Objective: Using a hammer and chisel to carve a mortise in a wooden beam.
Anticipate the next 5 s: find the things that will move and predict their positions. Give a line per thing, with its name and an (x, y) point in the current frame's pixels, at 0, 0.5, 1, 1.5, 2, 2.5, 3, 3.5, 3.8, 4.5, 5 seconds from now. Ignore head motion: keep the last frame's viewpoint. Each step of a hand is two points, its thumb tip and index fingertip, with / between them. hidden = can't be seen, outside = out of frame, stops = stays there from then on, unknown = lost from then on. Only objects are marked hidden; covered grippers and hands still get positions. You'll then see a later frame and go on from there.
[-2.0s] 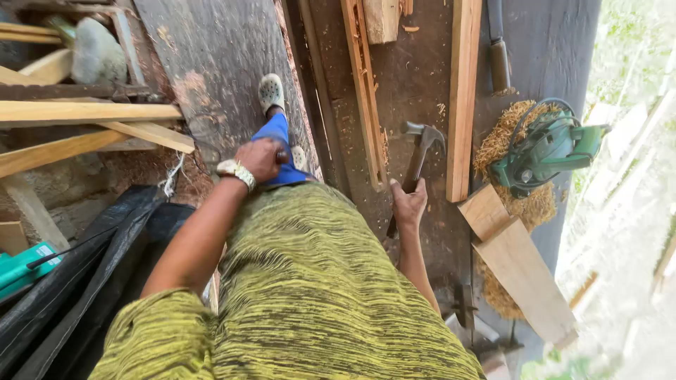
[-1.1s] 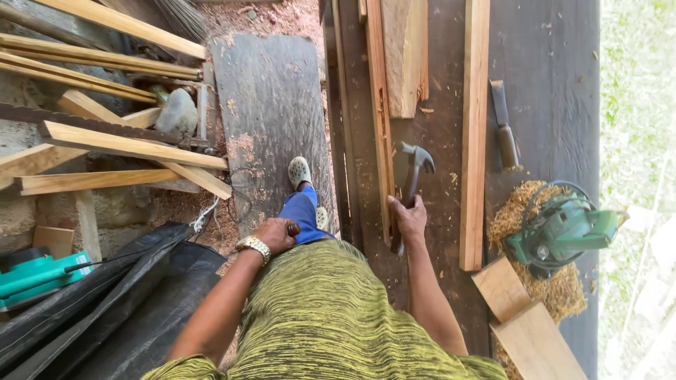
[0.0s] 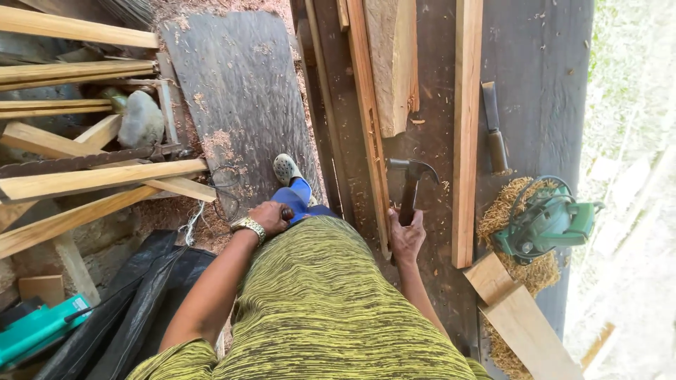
claw hammer with dark handle: (409, 196) (403, 190) (412, 190) (404, 191) (405, 186) (407, 188) (404, 193) (468, 179) (576, 163) (532, 117) (428, 118)
chisel with reddish-brown wooden handle: (286, 213) (276, 215) (288, 192) (305, 159) (333, 103) (368, 98) (374, 94) (367, 100) (370, 108) (375, 93) (384, 90)
left hand: (287, 222)/(290, 215) (277, 226)/(283, 218) outside/(290, 376) outside/(309, 370) (368, 109)/(353, 112) (404, 100)/(388, 100) (405, 94)/(386, 100) (395, 101)/(375, 105) (396, 110)/(377, 112) (398, 93)/(381, 96) (406, 92)/(394, 93)
right hand: (391, 210)/(403, 213) (388, 203)/(401, 206) (393, 197)/(401, 202) (390, 201)/(400, 203) (385, 196)/(393, 200) (389, 195)/(398, 202) (387, 203)/(394, 208) (433, 194)/(449, 195) (491, 178)/(519, 172) (474, 151)/(514, 144) (427, 149)/(438, 142)

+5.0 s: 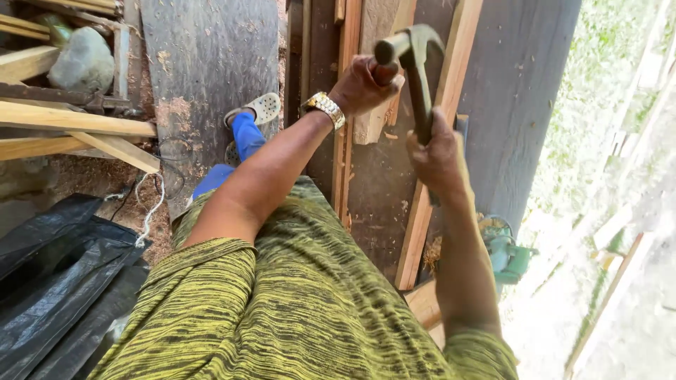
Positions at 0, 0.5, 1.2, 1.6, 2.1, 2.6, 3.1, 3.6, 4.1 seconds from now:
claw hammer with dark handle: (420, 100) (479, 119) (609, 160) (426, 110) (416, 107) (452, 166) (443, 172) (436, 173) (437, 171)
chisel with reddish-brown wooden handle: (380, 76) (381, 74) (381, 77) (383, 77) (381, 79) (372, 135) (354, 62) (348, 55) (351, 57)
left hand: (400, 78)/(389, 79) (400, 79)/(388, 77) (404, 80)/(389, 80) (398, 83)/(386, 85) (398, 84)/(392, 79) (389, 133)/(376, 129) (383, 44)/(373, 54) (375, 34)/(365, 42) (380, 37)/(370, 46)

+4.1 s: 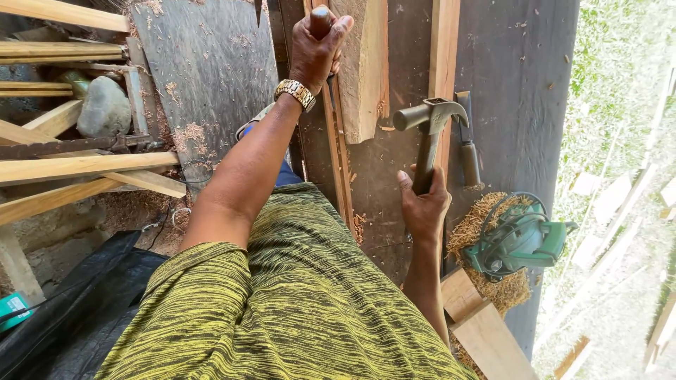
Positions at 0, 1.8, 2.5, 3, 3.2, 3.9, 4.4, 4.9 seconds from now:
claw hammer with dark handle: (428, 154) hidden (604, 97) (405, 81) (535, 62) (433, 137) (434, 146) (433, 154)
chisel with reddish-brown wooden handle: (323, 46) (359, 52) (355, 54) (354, 64) (351, 59) (332, 78) (339, 45) (326, 38)
left hand: (349, 21)/(341, 33) (381, 54)/(365, 57) (374, 56)/(360, 61) (371, 64)/(357, 71) (371, 61)/(356, 66) (359, 84)/(347, 84) (369, 33)/(352, 46) (355, 17)/(345, 27)

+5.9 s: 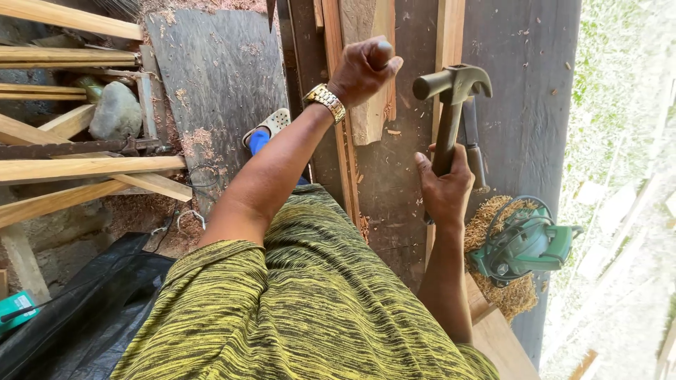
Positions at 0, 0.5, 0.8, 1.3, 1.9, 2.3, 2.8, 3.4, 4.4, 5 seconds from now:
claw hammer with dark handle: (448, 132) (461, 88) (619, 80) (417, 72) (398, 88) (568, 65) (412, 108) (485, 178) (477, 160) (464, 154)
chisel with reddish-brown wooden handle: (374, 60) (366, 49) (366, 51) (368, 51) (365, 64) (363, 72) (362, 131) (351, 57) (341, 59) (347, 56)
left hand: (397, 56)/(381, 65) (387, 47)/(375, 55) (389, 47)/(375, 56) (384, 58)/(380, 58) (388, 61)/(375, 65) (384, 65)/(374, 70) (376, 129)/(368, 131) (369, 36)/(360, 43) stops
right hand: (418, 155)/(436, 151) (427, 120)/(469, 93) (486, 73)/(559, 26) (413, 112)/(432, 57) (404, 126)/(415, 77) (487, 76)/(570, 29) (395, 136)/(420, 100) (450, 170)/(461, 174) (436, 170)/(450, 170) (427, 169)/(441, 170)

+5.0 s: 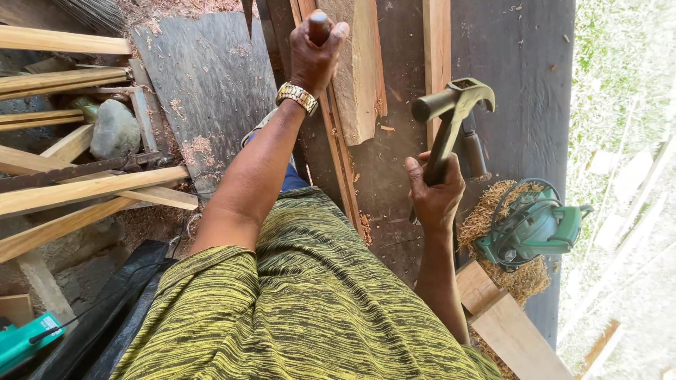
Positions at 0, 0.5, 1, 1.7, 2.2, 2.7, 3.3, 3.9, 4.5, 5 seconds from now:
claw hammer with dark handle: (445, 142) (550, 70) (389, 82) (392, 81) (605, 90) (392, 73) (378, 90) (441, 136) (433, 141) (430, 142)
chisel with reddish-brown wooden handle: (321, 49) (341, 55) (346, 57) (355, 57) (343, 56) (342, 57) (340, 70) (329, 14) (311, 28) (311, 30)
left hand: (343, 26)/(335, 36) (363, 46)/(350, 54) (364, 54)/(358, 51) (373, 61)/(364, 64) (370, 60)/(353, 66) (367, 64)/(355, 66) (367, 67)/(362, 64) (345, 1)/(339, 11) (336, 4)/(329, 15) (336, 7)/(329, 18)
right hand: (408, 161)/(423, 161) (460, 87)/(491, 74) (385, 119)/(404, 104) (392, 123)/(405, 105) (579, 45)/(592, 31) (395, 111)/(409, 95) (384, 126)/(393, 115) (403, 153)/(417, 152) (399, 157)/(411, 157) (397, 160)/(409, 159)

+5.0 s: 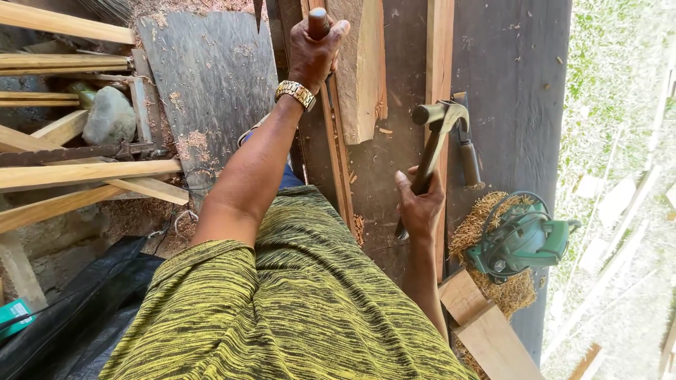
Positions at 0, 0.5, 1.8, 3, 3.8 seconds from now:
claw hammer with dark handle: (431, 158) (440, 127) hidden (429, 115) (418, 156)
chisel with reddish-brown wooden handle: (321, 44) (334, 51) (345, 65) (342, 141) (324, 48)
left hand: (347, 24)/(339, 34) (361, 45)/(351, 54) (368, 61)/(354, 68) (366, 149)/(351, 148) (348, 26)/(341, 35)
right hand: (398, 174)/(410, 173) (407, 156)/(426, 151) unknown

